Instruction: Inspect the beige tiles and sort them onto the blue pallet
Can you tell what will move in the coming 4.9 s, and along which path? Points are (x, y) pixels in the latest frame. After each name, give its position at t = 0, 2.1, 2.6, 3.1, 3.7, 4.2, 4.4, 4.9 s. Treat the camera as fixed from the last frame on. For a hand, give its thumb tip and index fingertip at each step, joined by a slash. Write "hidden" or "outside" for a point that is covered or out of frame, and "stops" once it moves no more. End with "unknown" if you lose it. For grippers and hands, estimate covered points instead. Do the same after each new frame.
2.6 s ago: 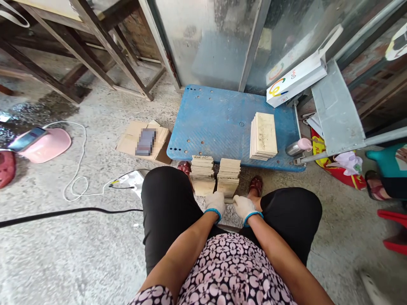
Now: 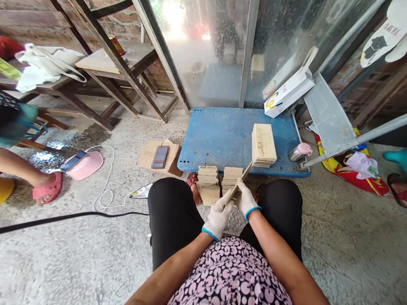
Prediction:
beige rectangular tile: (237, 186) (235, 148) stops
left hand: (234, 202)/(234, 193) (240, 195)/(240, 192) unknown
right hand: (239, 178)/(235, 185) (227, 154)/(241, 148) (237, 150)/(245, 148) (238, 195)/(237, 193) (237, 199)/(236, 196) (237, 201)/(236, 199) (238, 203)/(237, 203) (238, 206)/(236, 205)

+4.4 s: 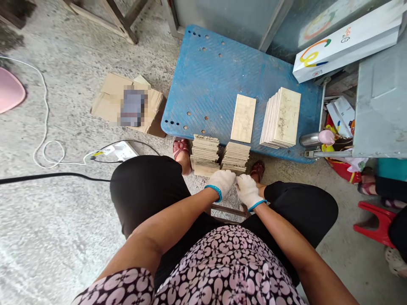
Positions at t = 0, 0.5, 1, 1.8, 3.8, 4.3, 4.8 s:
beige rectangular tile: (233, 173) (232, 178) (234, 177) (235, 165) (244, 117) (243, 117) (239, 116)
left hand: (230, 180)/(230, 180) (228, 186)/(226, 182) (225, 176)/(220, 179) (230, 168)/(227, 169) unknown
right hand: (237, 185)/(236, 183) (237, 188)/(234, 186) (247, 178)/(256, 162) (228, 188)/(248, 158) (233, 119)/(249, 115) (233, 117)/(248, 116) (247, 138)/(248, 137)

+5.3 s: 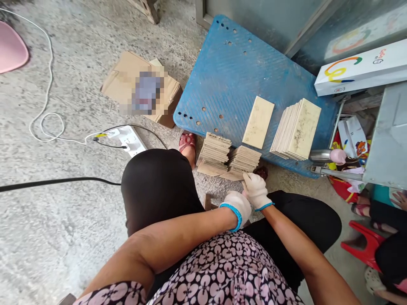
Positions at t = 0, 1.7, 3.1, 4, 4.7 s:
beige rectangular tile: hidden (261, 186) (264, 125) (256, 122) (257, 123)
left hand: (243, 214)/(243, 213) (265, 185)/(260, 185) (264, 179)/(261, 170) (264, 198)/(263, 188) (261, 196)/(256, 187)
right hand: (244, 182)/(243, 178) (289, 174)/(282, 173) (250, 128)/(268, 123) (244, 123)/(264, 123) (244, 124)/(265, 123)

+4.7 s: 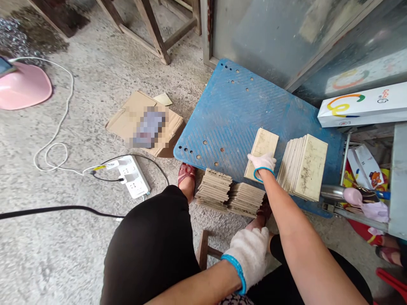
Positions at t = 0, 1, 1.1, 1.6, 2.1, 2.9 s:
beige rectangular tile: hidden hidden hidden hidden (245, 220) (256, 235)
left hand: (269, 255)/(263, 239) (251, 270)/(253, 257) (250, 272)/(252, 257) (249, 275)/(248, 265) (239, 225)/(237, 223) (256, 234)/(254, 222)
right hand: (248, 156)/(270, 155) (253, 220)/(250, 218) (255, 219)/(252, 217) (253, 222)/(252, 222) (251, 229)/(249, 222) (278, 232)/(276, 232)

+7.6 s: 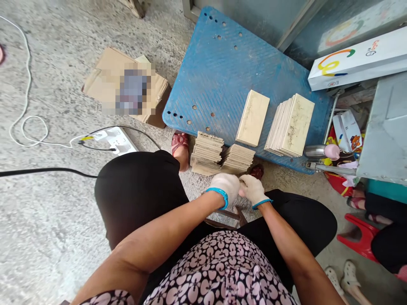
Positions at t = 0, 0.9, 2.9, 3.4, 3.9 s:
beige rectangular tile: (238, 180) (248, 170) (253, 118) stops
left hand: (233, 192)/(234, 187) (250, 166)/(249, 166) unknown
right hand: (241, 183)/(238, 183) (257, 171)/(271, 157) (241, 119)/(261, 115) (256, 127)/(261, 126) unknown

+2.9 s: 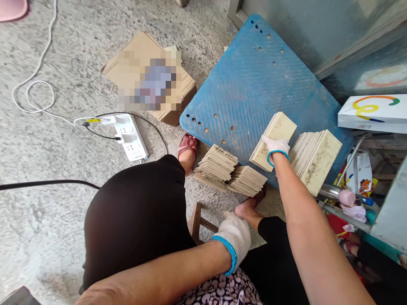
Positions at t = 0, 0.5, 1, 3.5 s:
beige rectangular tile: hidden hidden (248, 199) (261, 205)
right hand: (261, 139)/(282, 140) (278, 154)/(281, 153) unknown

